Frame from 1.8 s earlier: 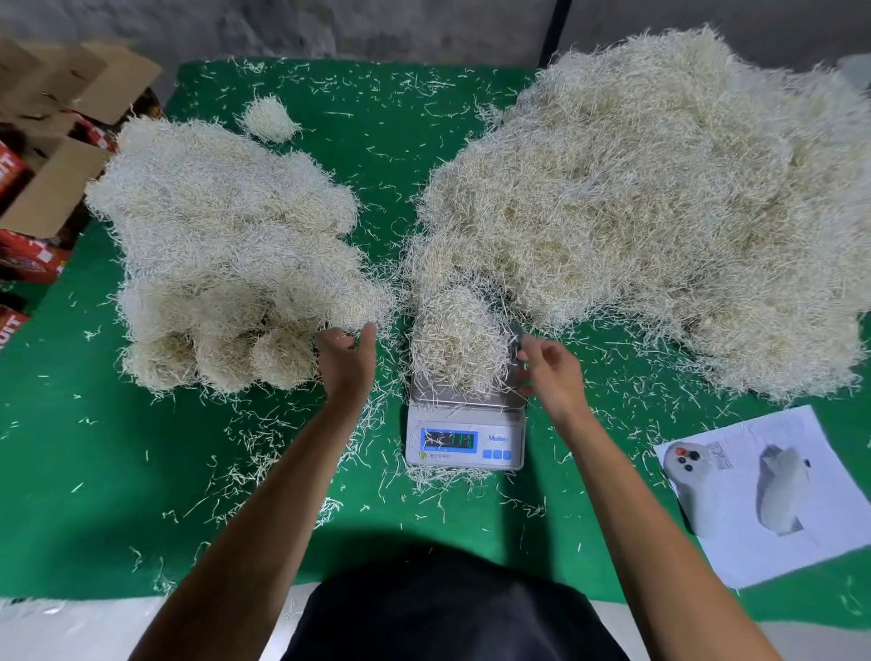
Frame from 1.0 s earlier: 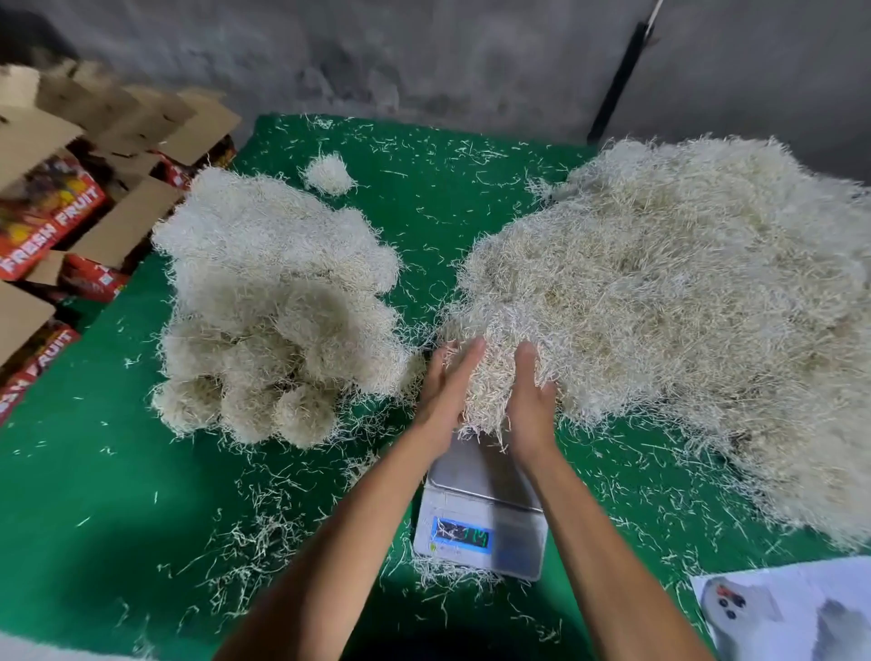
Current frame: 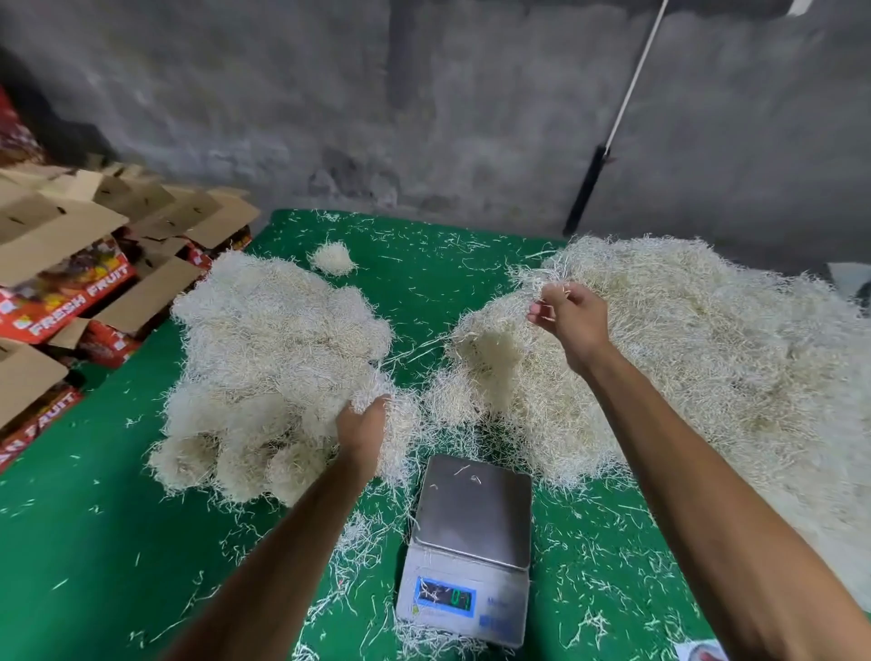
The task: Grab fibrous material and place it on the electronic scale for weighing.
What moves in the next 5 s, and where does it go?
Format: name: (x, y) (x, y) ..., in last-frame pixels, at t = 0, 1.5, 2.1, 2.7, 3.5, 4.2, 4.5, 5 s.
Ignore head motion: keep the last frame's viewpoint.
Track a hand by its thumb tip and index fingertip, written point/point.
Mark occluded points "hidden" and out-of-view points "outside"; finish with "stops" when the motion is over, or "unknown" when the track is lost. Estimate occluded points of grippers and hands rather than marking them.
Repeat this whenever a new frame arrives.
clump of pale shredded fiber: (389, 425) (449, 443) (454, 481) (464, 499) (464, 499) (447, 392) (411, 367) (368, 375)
left hand: (389, 400)/(349, 406) (450, 429)/(418, 409) (433, 521)/(419, 478) (414, 505)/(399, 487) (387, 483)/(387, 484) (434, 397)/(413, 407) (415, 387)/(429, 373) (373, 365)/(374, 362)
right hand: (549, 291)/(547, 294) (444, 422)/(455, 384) (471, 516)/(472, 444) (488, 517)/(527, 471) (528, 482)/(534, 475) (437, 379)/(453, 378) (405, 343)/(411, 333) (371, 368)/(363, 351)

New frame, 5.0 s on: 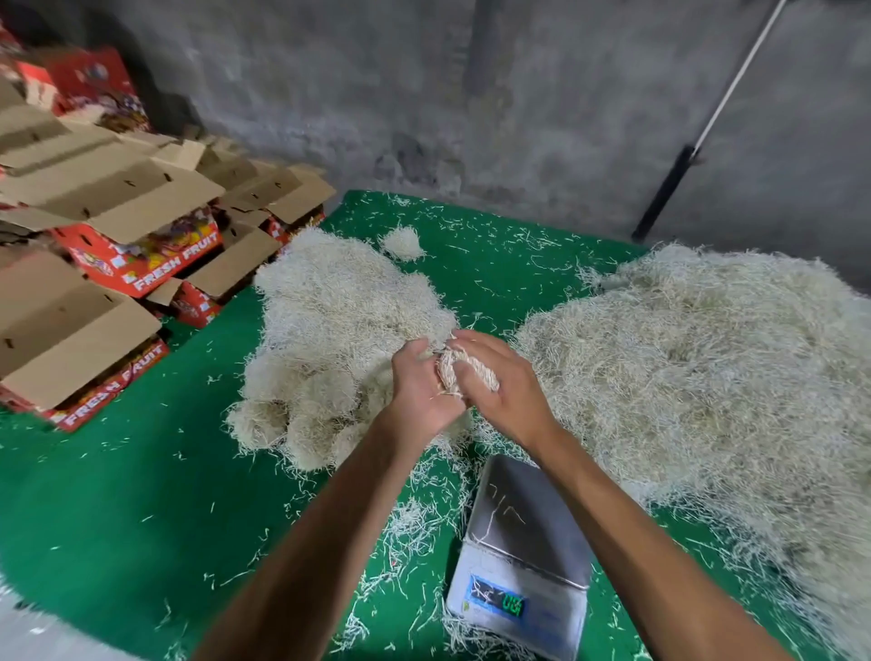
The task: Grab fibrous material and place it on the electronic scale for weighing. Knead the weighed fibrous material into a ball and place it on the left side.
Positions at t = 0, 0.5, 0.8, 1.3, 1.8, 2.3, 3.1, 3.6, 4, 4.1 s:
clump of pale shredded fiber: (457, 369) (439, 375) (406, 379) (358, 302) hidden hidden hidden hidden hidden hidden
clump of pale shredded fiber: hidden hidden hidden hidden hidden (511, 395) (533, 372) (541, 346) (574, 328) (582, 330)
left hand: (460, 360)/(461, 356) (439, 343)/(479, 362) (371, 341)/(424, 358) (337, 384)/(377, 384) (473, 379)/(486, 384) (504, 377)/(497, 381) (538, 335)/(537, 356) (585, 335)/(563, 338) (582, 300)/(586, 314) (629, 298)/(615, 312)
right hand: (459, 362)/(449, 343) (427, 354)/(420, 348) (395, 368)/(401, 366) (355, 300)/(371, 279) (506, 389)/(523, 375) (513, 410)/(514, 380) (534, 352)/(531, 350) (556, 374)/(554, 368) (580, 371)/(609, 327) (579, 380)/(597, 347)

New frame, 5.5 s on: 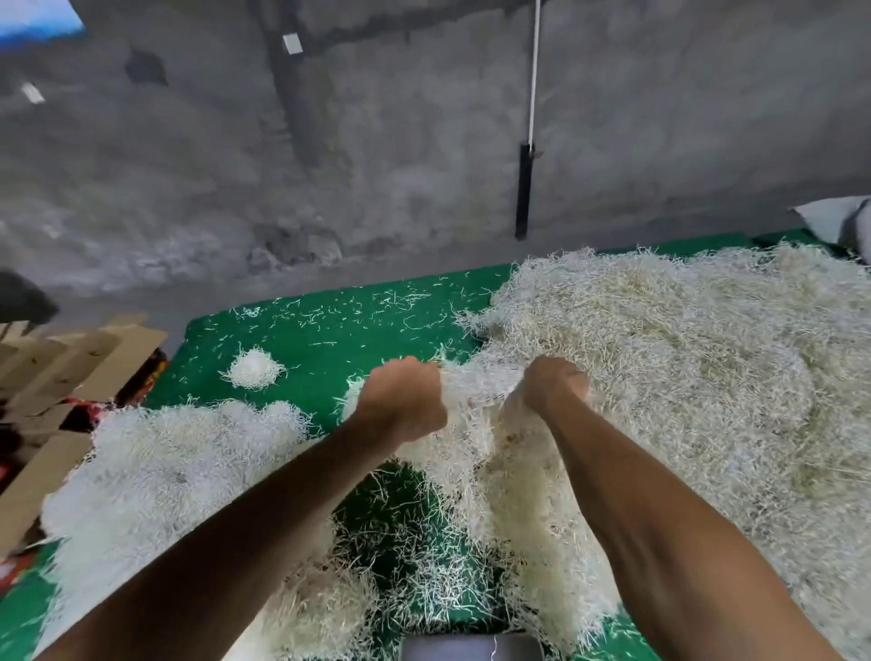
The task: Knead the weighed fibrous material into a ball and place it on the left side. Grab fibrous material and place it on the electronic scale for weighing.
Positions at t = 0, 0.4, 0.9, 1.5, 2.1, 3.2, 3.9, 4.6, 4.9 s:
clump of pale shredded fiber: (419, 406) (394, 396) (349, 348) (353, 529) outside outside outside outside outside
left hand: (430, 401)/(423, 402) (393, 363)/(368, 365) (304, 313)/(329, 326) (362, 569)/(365, 573) (364, 650)/(332, 645) outside outside outside outside
right hand: (529, 384)/(547, 381) (491, 365)/(531, 327) (393, 317)/(359, 351) (282, 529)/(383, 480) outside outside outside outside/(469, 652) outside/(386, 642)

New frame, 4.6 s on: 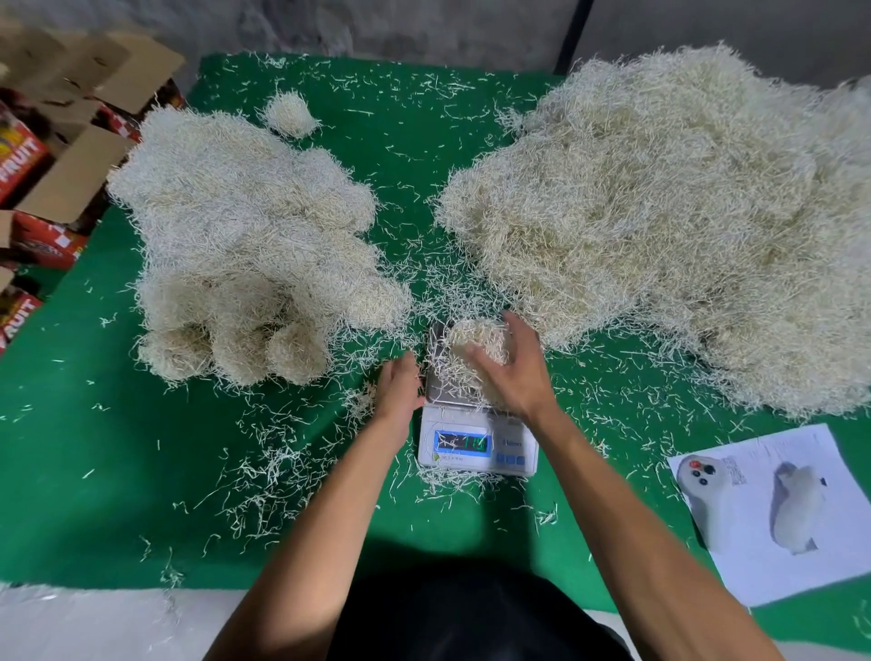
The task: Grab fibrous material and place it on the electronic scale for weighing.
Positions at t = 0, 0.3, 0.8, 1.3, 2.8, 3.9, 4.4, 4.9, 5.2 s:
clump of pale shredded fiber: (474, 357) (433, 315) (426, 276) (401, 284) (480, 361) (481, 357) (441, 274) (434, 267) (420, 278)
left hand: (410, 352)/(409, 357) (441, 303)/(444, 310) (446, 243)/(404, 255) (399, 263)/(406, 283) (396, 364)/(405, 362) (473, 388)/(443, 334) (464, 262)/(404, 268) (445, 244)/(421, 265) (430, 261)/(404, 278)
right hand: (463, 344)/(503, 308) (426, 319)/(444, 293) (449, 202)/(467, 233) (547, 158)/(548, 166) (549, 336)/(534, 344) (515, 329)/(533, 316) (475, 245)/(471, 252) (538, 181)/(535, 189) (568, 205)/(605, 179)

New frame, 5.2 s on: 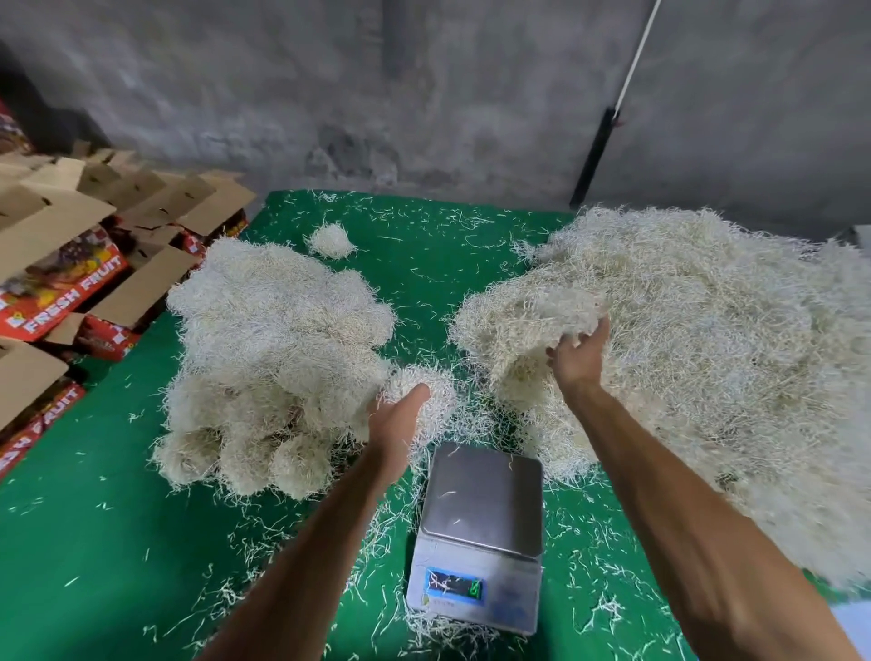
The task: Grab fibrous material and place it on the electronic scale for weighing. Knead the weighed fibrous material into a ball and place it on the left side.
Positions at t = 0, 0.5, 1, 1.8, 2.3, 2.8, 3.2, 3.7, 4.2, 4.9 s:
clump of pale shredded fiber: (423, 403) (474, 459) (485, 483) (485, 483) (416, 466) (374, 388) (343, 386) (339, 407) (301, 328) hidden
left hand: (432, 391)/(409, 401) (478, 461)/(455, 425) (411, 483)/(412, 479) (417, 486)/(418, 487) (405, 444)/(419, 465) (367, 399)/(380, 387) (368, 394)/(386, 390) (323, 381)/(364, 393) (246, 400)/(305, 393) (352, 367)/(376, 378)
right hand: (567, 343)/(602, 321) (481, 443)/(503, 421) (544, 458)/(552, 467) (541, 470)/(558, 474) (412, 480)/(421, 457) (348, 374)/(357, 358) (342, 375)/(335, 358) (323, 388)/(322, 378) (275, 320)/(306, 316) (392, 345)/(399, 364)

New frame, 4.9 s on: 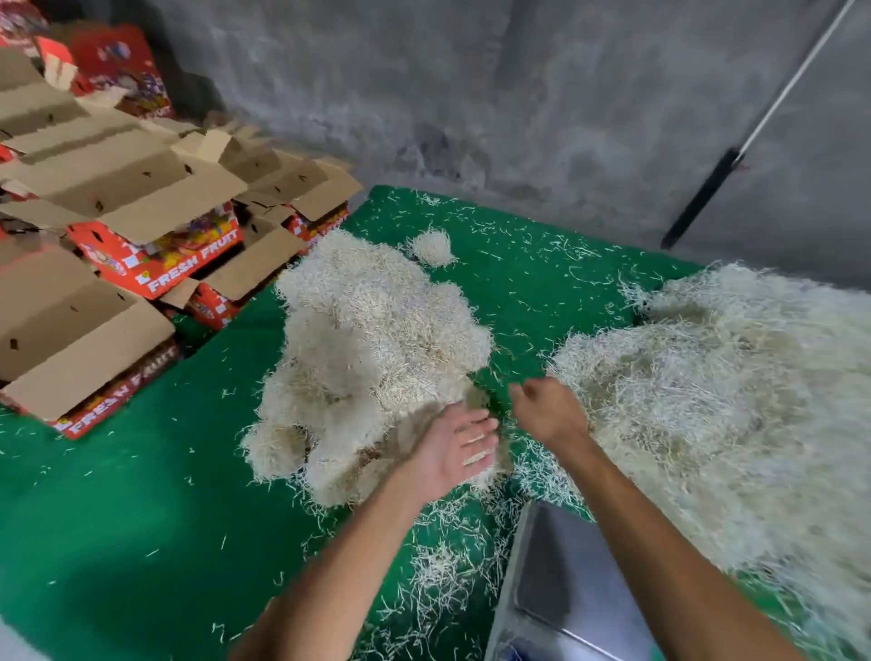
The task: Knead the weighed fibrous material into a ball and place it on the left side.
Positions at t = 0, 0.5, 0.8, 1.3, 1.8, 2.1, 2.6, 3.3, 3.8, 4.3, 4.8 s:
clump of pale shredded fiber: hidden hidden (598, 392) (671, 351) (709, 307) (718, 337) (747, 306) (790, 252) (688, 288) (610, 316) (548, 301)
left hand: (470, 405)/(489, 420) (582, 416)/(586, 418) (602, 377)/(607, 407) (733, 370)/(676, 340) (810, 276)/(724, 259) (726, 374)/(733, 303) (727, 291)/(737, 296) outside/(849, 250) unknown
right hand: (513, 388)/(519, 412) (623, 414)/(657, 376) (590, 397)/(599, 396) (654, 369)/(666, 359) (698, 377)/(719, 383) (749, 361)/(752, 346) (773, 327)/(771, 360) (736, 327)/(743, 318) unknown

